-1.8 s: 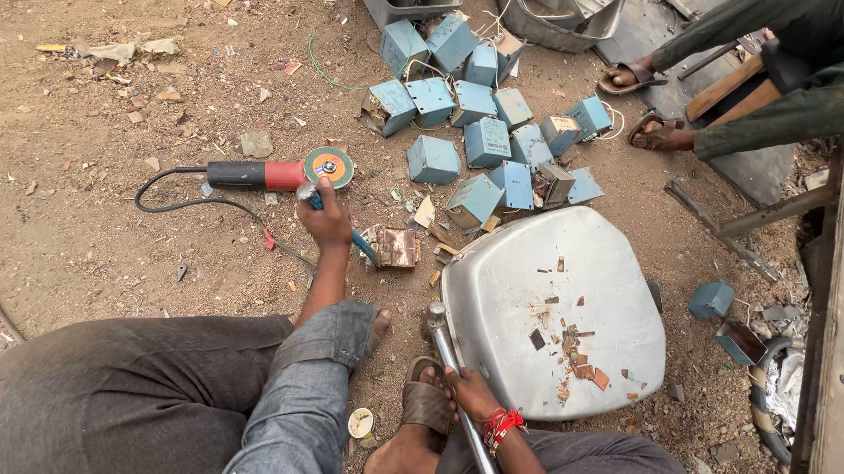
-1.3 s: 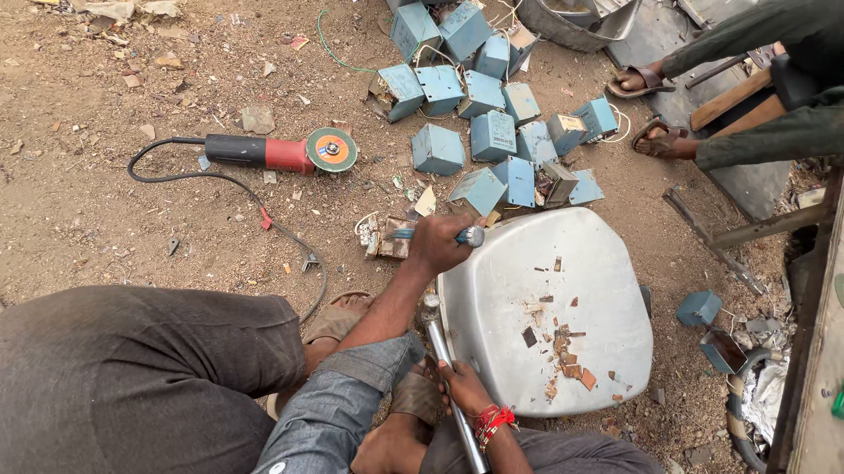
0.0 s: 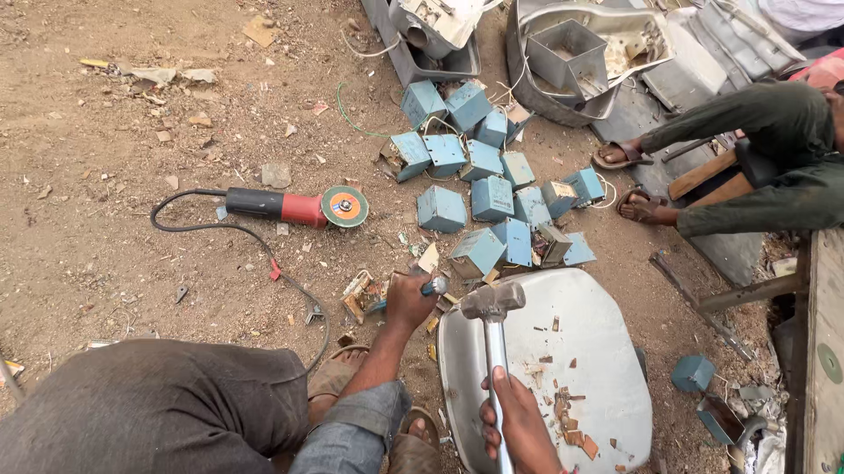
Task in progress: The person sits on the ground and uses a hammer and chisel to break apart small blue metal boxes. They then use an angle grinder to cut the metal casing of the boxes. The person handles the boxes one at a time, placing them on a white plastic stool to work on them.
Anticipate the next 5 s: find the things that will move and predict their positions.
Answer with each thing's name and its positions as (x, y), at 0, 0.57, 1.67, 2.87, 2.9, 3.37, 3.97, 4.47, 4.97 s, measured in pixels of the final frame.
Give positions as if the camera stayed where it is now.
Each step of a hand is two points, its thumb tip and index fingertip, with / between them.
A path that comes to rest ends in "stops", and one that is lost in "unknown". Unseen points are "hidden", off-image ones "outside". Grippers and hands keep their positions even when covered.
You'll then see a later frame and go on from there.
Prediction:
steel-handled hammer: (497, 362) (481, 428) (450, 441) (449, 436) (447, 436) (441, 436) (455, 423) (449, 300) (472, 291)
blue chisel: (406, 295) (427, 299) (416, 324) stops
rusty transformer core block: (380, 295) (380, 295) (412, 282) (427, 248) (428, 248) (415, 267) (404, 285) stops
left hand: (437, 276)/(432, 280) (462, 288)/(460, 282) (395, 301)/(407, 259) (400, 276)/(414, 233) (399, 275)/(414, 232) (397, 283)/(398, 265) (389, 194)/(388, 181) (448, 245)/(446, 209) (402, 185)/(394, 159)
right hand: (498, 354)/(482, 374) (468, 432)/(470, 449) (437, 444)/(445, 451) (442, 445)/(449, 442) (442, 443)/(448, 437) (429, 423)/(438, 415) (440, 401)/(443, 393) (451, 288)/(459, 268) (475, 291)/(490, 254)

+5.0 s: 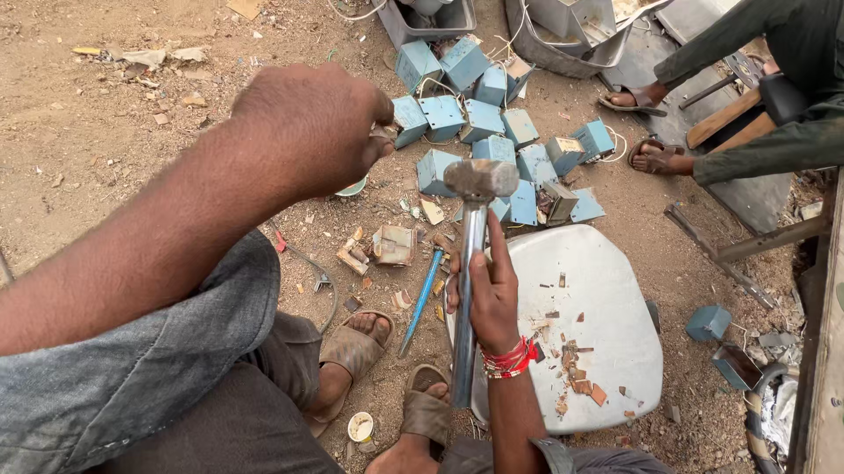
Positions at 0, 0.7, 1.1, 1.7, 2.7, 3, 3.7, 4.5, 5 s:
steel-handled hammer: (471, 257) (487, 252) (418, 320) (433, 289) (457, 305) (458, 285) (463, 273) (410, 311) (447, 276)
left hand: (380, 145)/(371, 119) (380, 144)/(368, 119) (382, 149)/(374, 127) (396, 144)/(388, 119) (405, 168)/(399, 144) (405, 163)/(402, 140) (407, 172)/(400, 153) (417, 175)/(408, 161) (399, 163)/(393, 148)
right hand: (473, 256)/(488, 217) (493, 245)/(503, 207) (405, 282)/(407, 269) (428, 270)/(440, 247) (455, 288)/(470, 264) (454, 275)/(475, 249) (462, 277)/(477, 249) (404, 278)/(406, 267) (456, 262)/(431, 274)

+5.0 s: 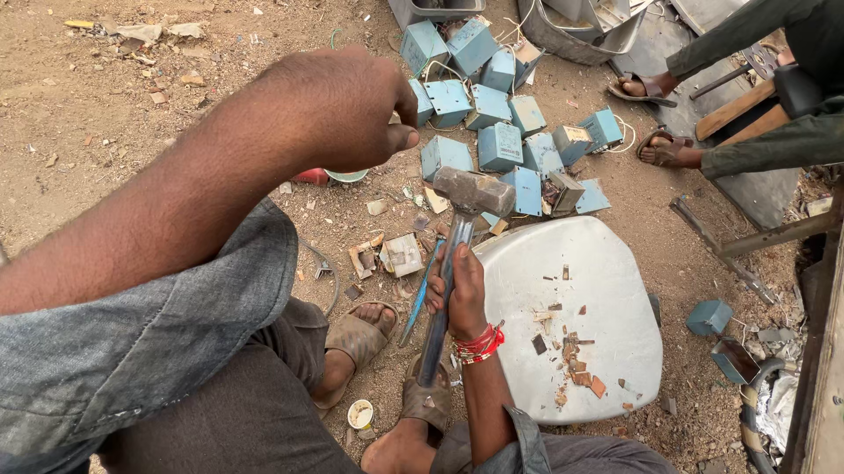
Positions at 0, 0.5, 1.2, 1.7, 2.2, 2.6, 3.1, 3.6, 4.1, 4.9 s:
steel-handled hammer: (452, 263) (439, 274) (447, 278) (393, 328) (437, 294) (481, 273) (447, 280) (436, 281) (511, 245) (463, 262)
left hand: (411, 146)/(405, 131) (405, 148)/(399, 133) (413, 140)/(405, 126) (425, 136)/(416, 121) (422, 130)/(418, 116) (423, 139)/(416, 123) (425, 152)/(416, 135) (448, 158)/(443, 147) (449, 159)/(446, 150) (443, 159)/(438, 151)
right hand: (462, 250)/(436, 262) (447, 250)/(429, 272) (457, 254)/(436, 273) (375, 292)/(375, 313) (431, 268)/(429, 285) (475, 261)/(486, 247) (440, 276)/(456, 248) (432, 281)/(449, 252) (495, 257)/(527, 235) (454, 263)/(480, 238)

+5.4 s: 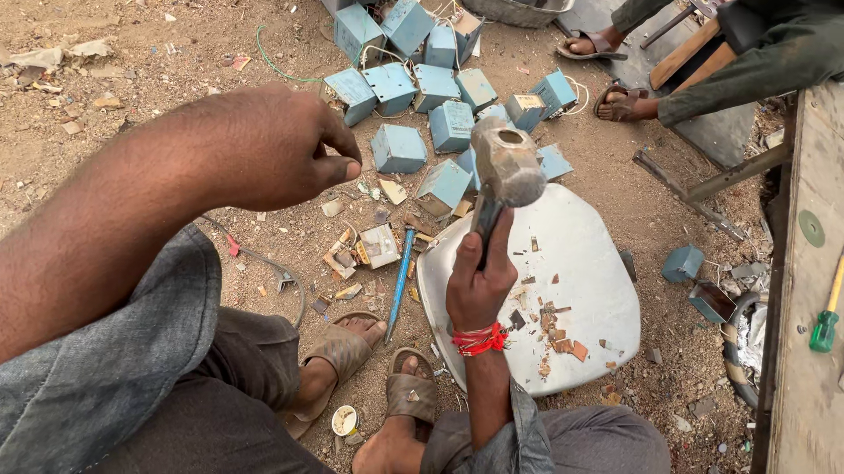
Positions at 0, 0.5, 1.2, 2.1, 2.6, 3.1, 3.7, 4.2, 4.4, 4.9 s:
steel-handled hammer: (485, 224) (427, 282) (427, 300) (462, 350) (496, 381) (502, 381) (493, 383) (488, 385) (476, 372) (467, 372)
blue chisel: (400, 283) (400, 283) (400, 283) (400, 283) (400, 283) (400, 283) (410, 296) (401, 300) (408, 278) (399, 235)
rusty transformer core block: (378, 246) (378, 246) (378, 246) (378, 246) (404, 261) (379, 266) (366, 265) stops
left hand: (350, 171)/(346, 162) (366, 198)/(361, 188) (363, 207)/(358, 199) (369, 242)/(353, 241) (390, 289)/(403, 235) (373, 288)/(381, 242) (413, 308)/(405, 295) (414, 304)/(399, 306) (423, 288)/(416, 302) (432, 220)/(424, 221)
right hand: (473, 239)/(507, 209) (417, 265)/(436, 234) (417, 287)/(433, 259) (451, 326)/(445, 335) (486, 355)/(477, 358) (503, 345)/(487, 340) (493, 343)/(480, 343) (487, 346)/(476, 349) (479, 337)/(474, 345) (465, 344)/(462, 349)

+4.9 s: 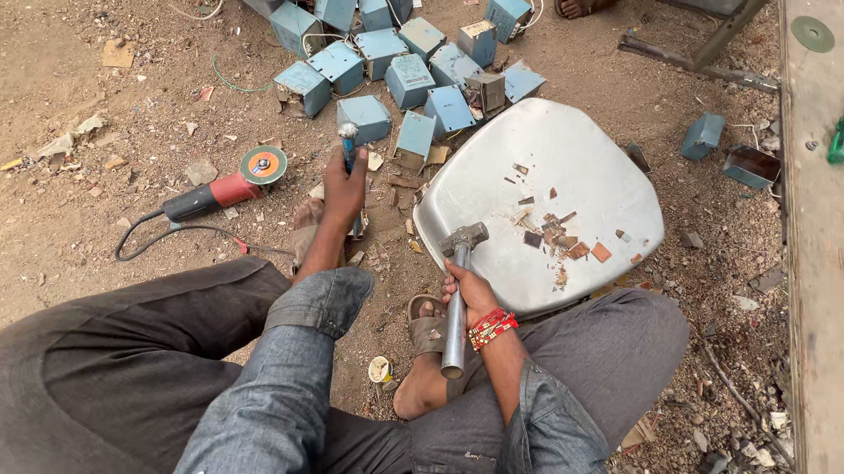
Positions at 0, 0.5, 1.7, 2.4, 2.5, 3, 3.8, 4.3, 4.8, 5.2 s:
steel-handled hammer: (458, 290) (458, 294) (568, 180) (480, 258) (479, 269) (506, 295) stops
blue chisel: (352, 178) (359, 184) (365, 186) (351, 177) (350, 178) (340, 173) (361, 147) (363, 148) (369, 155) (378, 155)
left hand: (364, 151)/(361, 156) (380, 164)/(368, 168) (381, 173)/(375, 160) (366, 164)/(354, 160) (367, 163)/(355, 157) (354, 159)/(344, 162) (370, 135)/(354, 119) (374, 137)/(359, 115) (381, 149)/(370, 125) (392, 151)/(384, 137)
right hand: (448, 264)/(449, 270) (444, 269)/(443, 270) (637, 191)/(571, 145) (482, 231)/(464, 254) (483, 237)/(465, 260) (513, 257)/(498, 272) stops

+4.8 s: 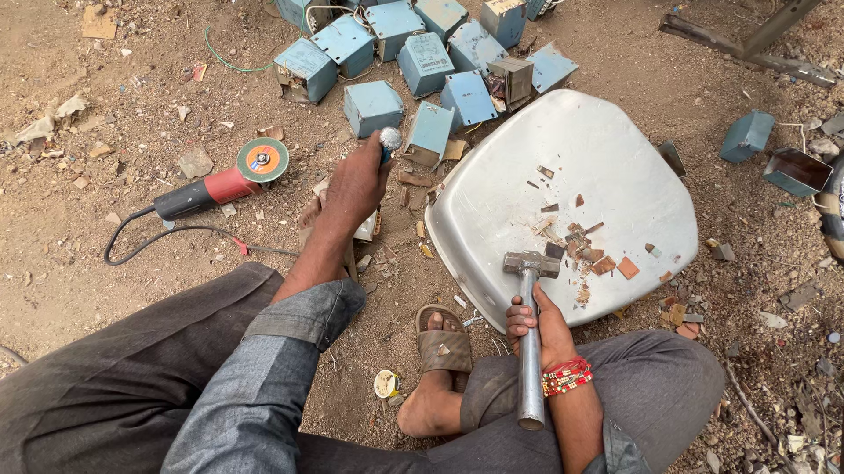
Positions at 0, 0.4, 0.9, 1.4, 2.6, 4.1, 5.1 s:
steel-handled hammer: (530, 327) (528, 326) (510, 319) (496, 321) (512, 288) (509, 284) (509, 291)
blue chisel: (376, 169) (387, 171) (418, 240) (387, 224) (391, 288) stops
rusty transformer core block: (364, 225) (364, 225) (364, 225) (364, 225) (352, 217) (382, 221) (395, 222)
left hand: (391, 162)/(378, 133) (403, 166)/(394, 149) (439, 262)/(449, 251) (409, 239)/(418, 227) (376, 230)/(330, 196) (388, 240)/(391, 201) (406, 247)/(382, 201)
right hand: (539, 282)/(521, 300) (532, 283)/(516, 301) (512, 280)/(498, 301) (501, 294)/(482, 312) (499, 295)/(523, 280) (496, 296)/(522, 282) (494, 300)/(521, 286)

